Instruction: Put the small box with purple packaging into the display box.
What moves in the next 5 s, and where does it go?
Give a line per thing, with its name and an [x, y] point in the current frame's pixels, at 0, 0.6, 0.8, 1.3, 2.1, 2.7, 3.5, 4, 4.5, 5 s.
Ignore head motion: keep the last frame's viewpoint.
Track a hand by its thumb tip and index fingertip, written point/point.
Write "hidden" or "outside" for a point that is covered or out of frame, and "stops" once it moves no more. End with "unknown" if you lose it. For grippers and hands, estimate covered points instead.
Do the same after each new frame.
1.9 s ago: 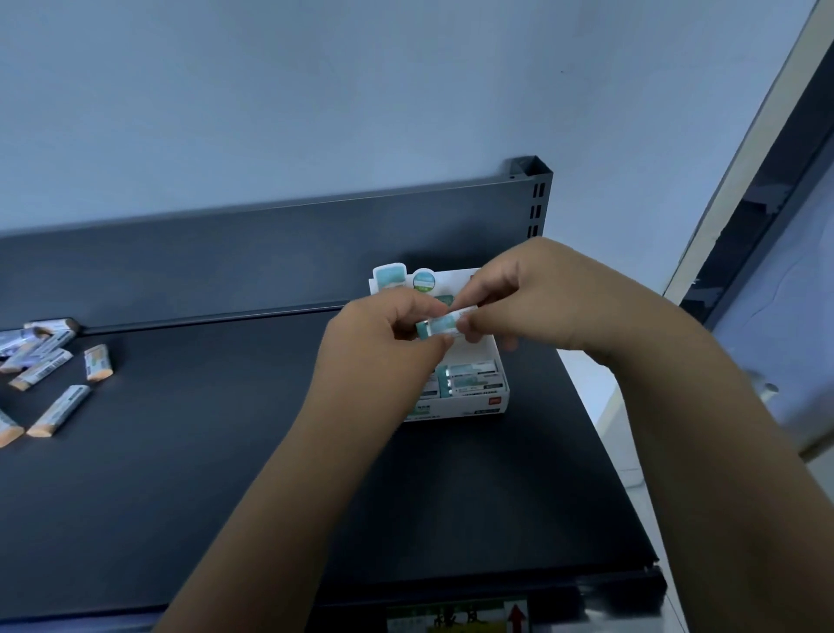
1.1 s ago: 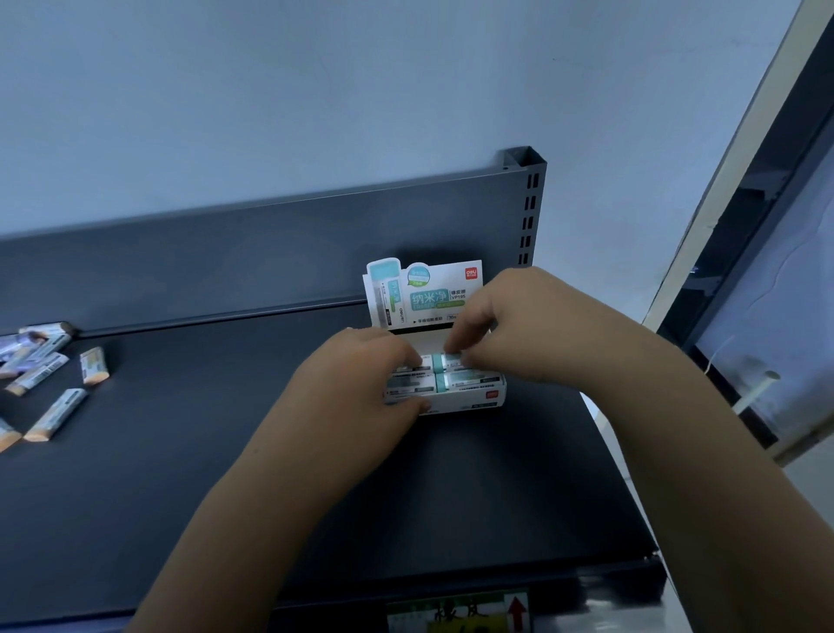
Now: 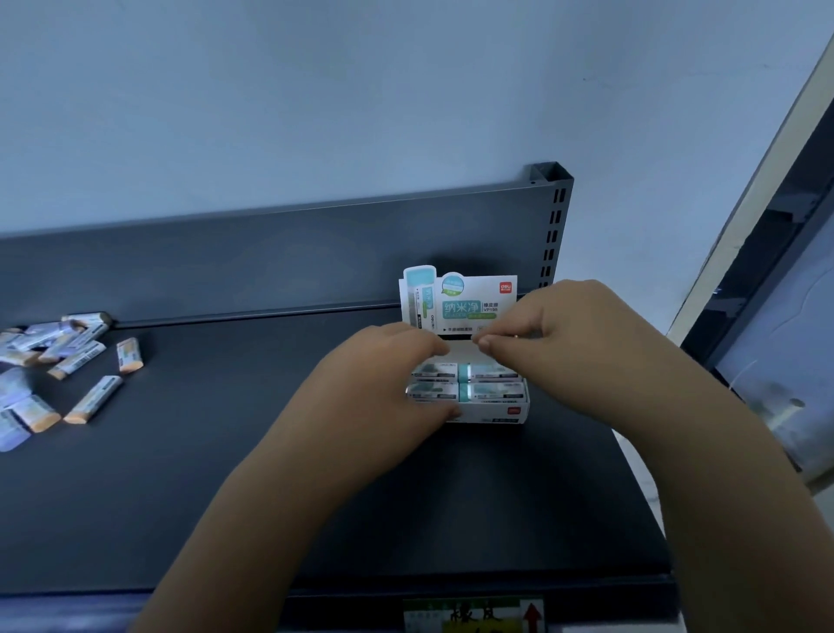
small purple eraser box: hidden outside outside outside outside outside outside [132, 405] [235, 396] [380, 338]
small purple eraser box: hidden [15, 385] [15, 385] [15, 385] [15, 384] [44, 384] [81, 366] [245, 365] [326, 337] [462, 311]
left hand: [456, 395]/[448, 341] [346, 369]/[350, 364] [263, 376]/[279, 363] [6, 426]/[56, 412] outside outside outside [103, 425]/[121, 406] [211, 413]/[230, 396] [369, 344]/[376, 337]
right hand: [482, 332]/[479, 351] [351, 353]/[347, 325] [266, 358]/[274, 327] [16, 397]/[45, 345] outside outside/[5, 397] [32, 387]/[21, 383] [224, 388]/[213, 374] [312, 355]/[295, 349] [471, 318]/[457, 322]

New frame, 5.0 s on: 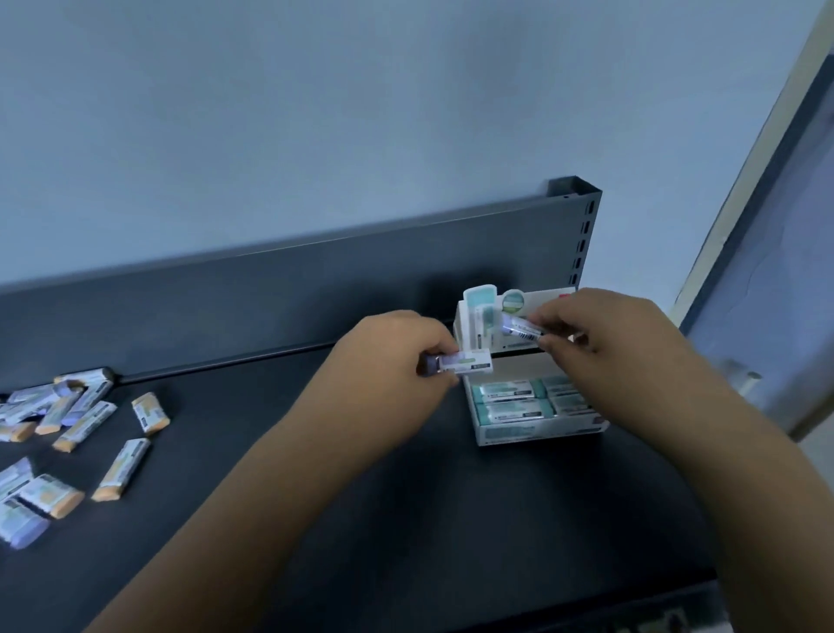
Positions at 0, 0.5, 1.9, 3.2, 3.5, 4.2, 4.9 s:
small purple eraser box: [459, 363] [500, 361] hidden hidden hidden hidden hidden
small purple eraser box: [523, 326] [526, 315] [543, 350] hidden hidden hidden hidden
left hand: [451, 370]/[457, 363] [489, 355]/[501, 347] [546, 409]/[513, 365] [475, 374]/[450, 334] [373, 382]/[364, 361] [207, 477]/[218, 438] outside
right hand: [548, 334]/[532, 338] [540, 313]/[530, 315] [547, 347]/[537, 343] [532, 342]/[527, 344] [408, 376]/[407, 358] [213, 474]/[237, 402] outside

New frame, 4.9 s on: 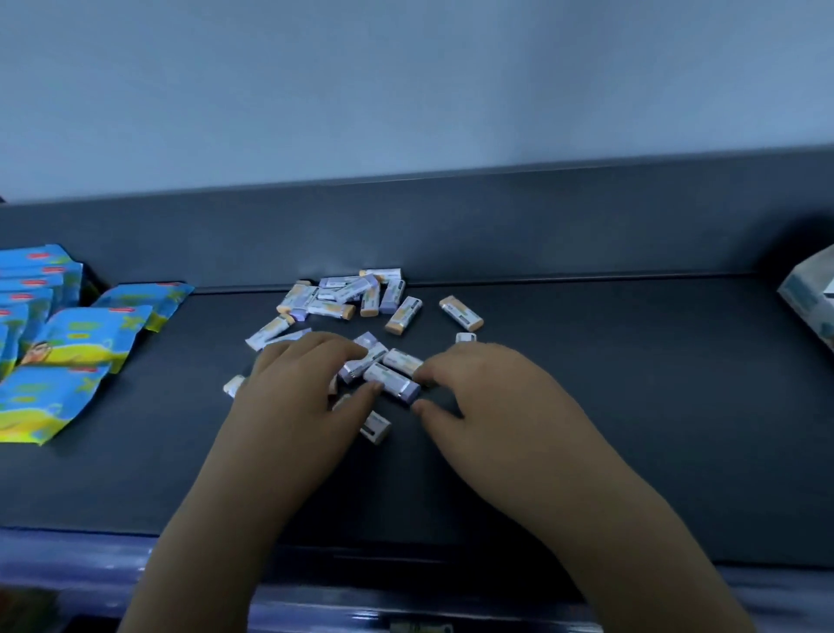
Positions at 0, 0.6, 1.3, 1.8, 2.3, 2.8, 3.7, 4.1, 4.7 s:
small purple eraser box: [361, 348] [367, 356] [368, 351] [463, 346] [630, 370] [740, 370] outside outside outside
small purple eraser box: [392, 382] [382, 379] [409, 385] [555, 360] [728, 390] [818, 360] outside outside outside
left hand: [372, 383]/[370, 360] [356, 365]/[361, 354] [355, 352]/[353, 354] [457, 355]/[470, 345] [633, 386]/[648, 375] [752, 383]/[755, 366] outside outside outside
right hand: [417, 389]/[420, 383] [380, 374]/[390, 364] [395, 377]/[408, 373] [560, 362]/[552, 362] [738, 394]/[730, 391] [833, 363]/[814, 363] outside outside outside

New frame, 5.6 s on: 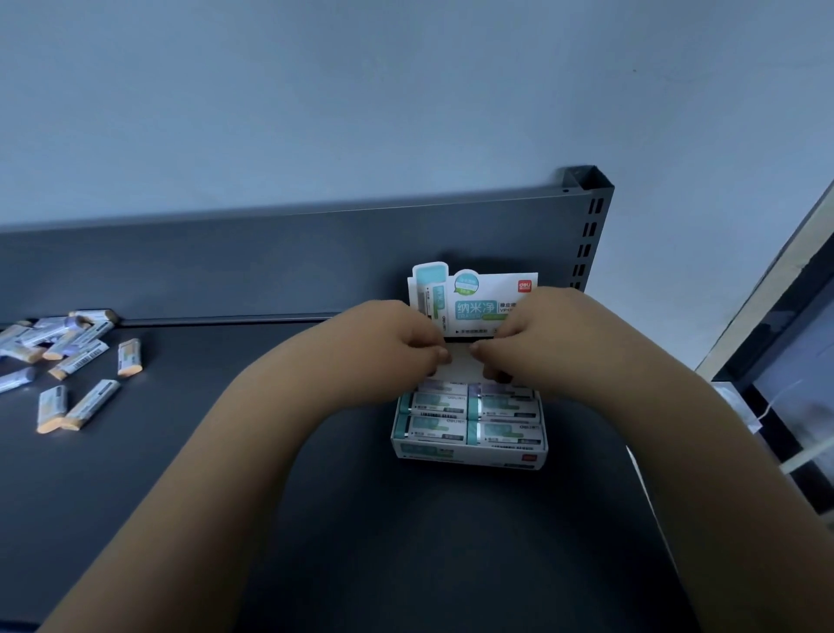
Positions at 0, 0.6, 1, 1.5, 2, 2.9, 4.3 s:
small purple eraser box: [14, 380] [14, 380] [14, 380] [14, 380] [14, 380] [26, 385] [101, 383]
left hand: [442, 350]/[441, 367] [384, 364]/[408, 342] [363, 401]/[384, 369] [148, 405]/[187, 372] [58, 411]/[104, 398] outside outside
right hand: [478, 345]/[497, 370] [414, 404]/[402, 337] [371, 400]/[381, 339] [138, 401]/[221, 340] [31, 401]/[98, 341] outside [4, 400]/outside

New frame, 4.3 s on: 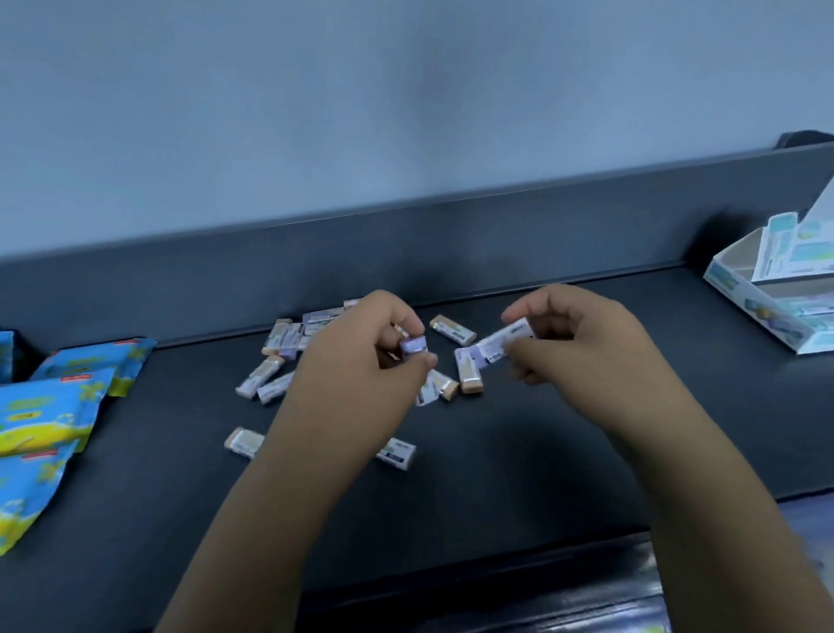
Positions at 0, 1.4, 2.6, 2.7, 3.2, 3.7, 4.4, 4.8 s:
small purple eraser box: [413, 346] [747, 308] [805, 289] [805, 290] [793, 296] stops
small purple eraser box: [498, 343] [751, 307] [829, 283] [824, 285] [814, 293] [819, 293] outside outside
left hand: [428, 354]/[425, 340] [755, 322]/[761, 304] [794, 285]/[817, 278] [792, 283]/[820, 278] [792, 281]/[800, 284] [795, 280]/[807, 281] outside/[831, 267] outside/[782, 302]
right hand: [515, 347]/[505, 326] [797, 308]/[791, 287] outside outside outside outside outside outside

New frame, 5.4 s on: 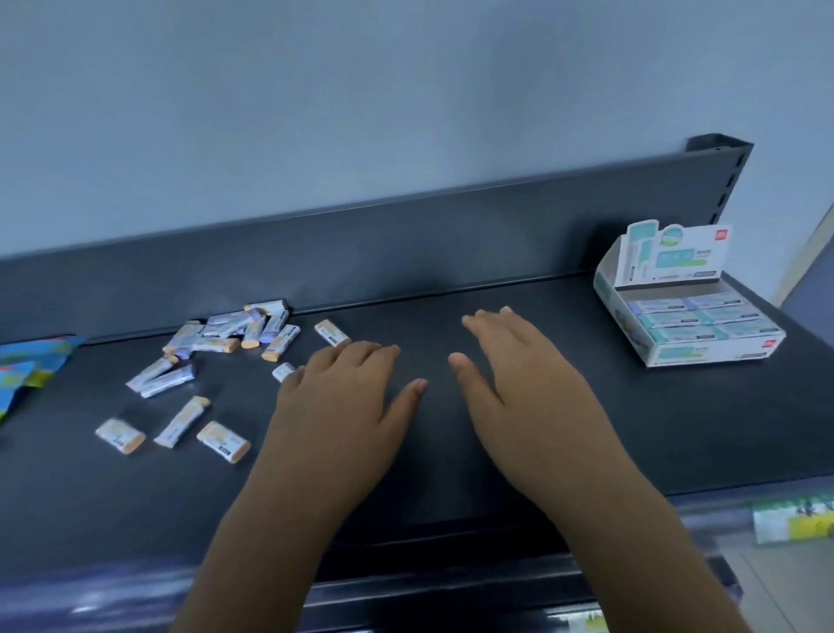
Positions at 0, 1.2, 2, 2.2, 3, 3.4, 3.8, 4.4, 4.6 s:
small purple eraser box: hidden [135, 344] hidden hidden [175, 339] [240, 363] [334, 361] [471, 324] [576, 317]
small purple eraser box: [168, 381] [168, 381] [183, 404] [199, 397] [267, 364] [347, 349] [406, 356] [519, 329] [604, 321]
left hand: [423, 379]/[399, 348] [106, 414]/[125, 386] [193, 343]/[167, 343] [189, 344]/[183, 335] [170, 356]/[165, 341] [248, 376]/[247, 360] [336, 372]/[340, 362] [463, 339]/[475, 325] [563, 334]/[576, 319]
right hand: [455, 353]/[462, 309] [160, 395]/[142, 386] [178, 394]/[160, 395] [193, 395]/[188, 388] [242, 373]/[242, 370] [338, 352]/[340, 356] [411, 366]/[401, 352] [537, 334]/[519, 309] [634, 322]/[613, 299]

